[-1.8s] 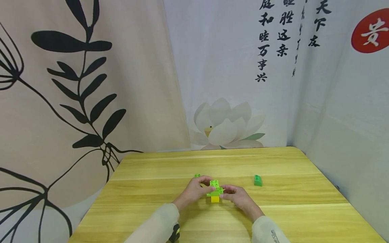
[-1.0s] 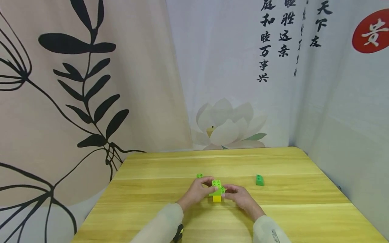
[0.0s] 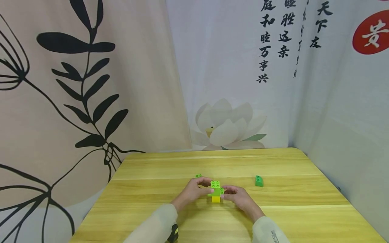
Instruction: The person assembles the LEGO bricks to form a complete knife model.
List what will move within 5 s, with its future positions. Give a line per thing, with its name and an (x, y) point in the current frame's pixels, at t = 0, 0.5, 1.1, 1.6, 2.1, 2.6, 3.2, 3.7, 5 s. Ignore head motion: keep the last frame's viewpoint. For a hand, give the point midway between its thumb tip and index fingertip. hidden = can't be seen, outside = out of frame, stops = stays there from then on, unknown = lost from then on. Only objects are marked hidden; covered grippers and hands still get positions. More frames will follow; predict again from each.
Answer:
left hand: (210, 185) (212, 186) (213, 185) (214, 184) (214, 184) (214, 184) (214, 184) (214, 184) (192, 172)

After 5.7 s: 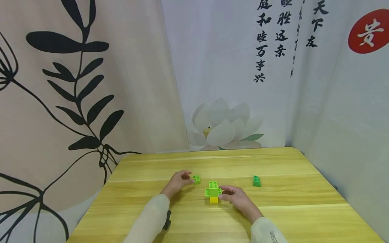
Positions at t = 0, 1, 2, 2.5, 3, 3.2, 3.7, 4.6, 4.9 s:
lime green square brick: (196, 180) (196, 179) (198, 173) (197, 174) (201, 173) (203, 173) (205, 174) (210, 177) (212, 179)
left hand: (189, 176) (192, 180) (193, 174) (193, 174) (197, 174) (198, 173) (200, 175) (206, 178) (208, 181)

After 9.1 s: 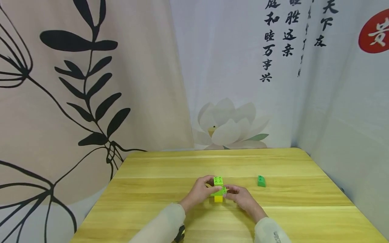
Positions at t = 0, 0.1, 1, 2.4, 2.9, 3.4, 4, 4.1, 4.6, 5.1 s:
left hand: (217, 183) (217, 183) (214, 180) (214, 181) (214, 181) (214, 188) (213, 192) (212, 192) (210, 190) (210, 190)
right hand: (219, 190) (220, 190) (220, 190) (220, 191) (220, 190) (220, 190) (220, 190) (220, 190) (221, 189) (230, 172)

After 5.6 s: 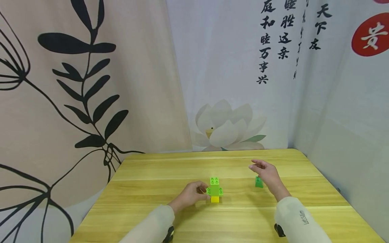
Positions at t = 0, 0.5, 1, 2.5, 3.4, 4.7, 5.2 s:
dark green sloped brick: (259, 182) (259, 182) (259, 182) (247, 180) (234, 177) (214, 177) (214, 178)
right hand: (247, 163) (258, 171) (257, 176) (244, 180) (230, 176) (210, 177) (210, 179)

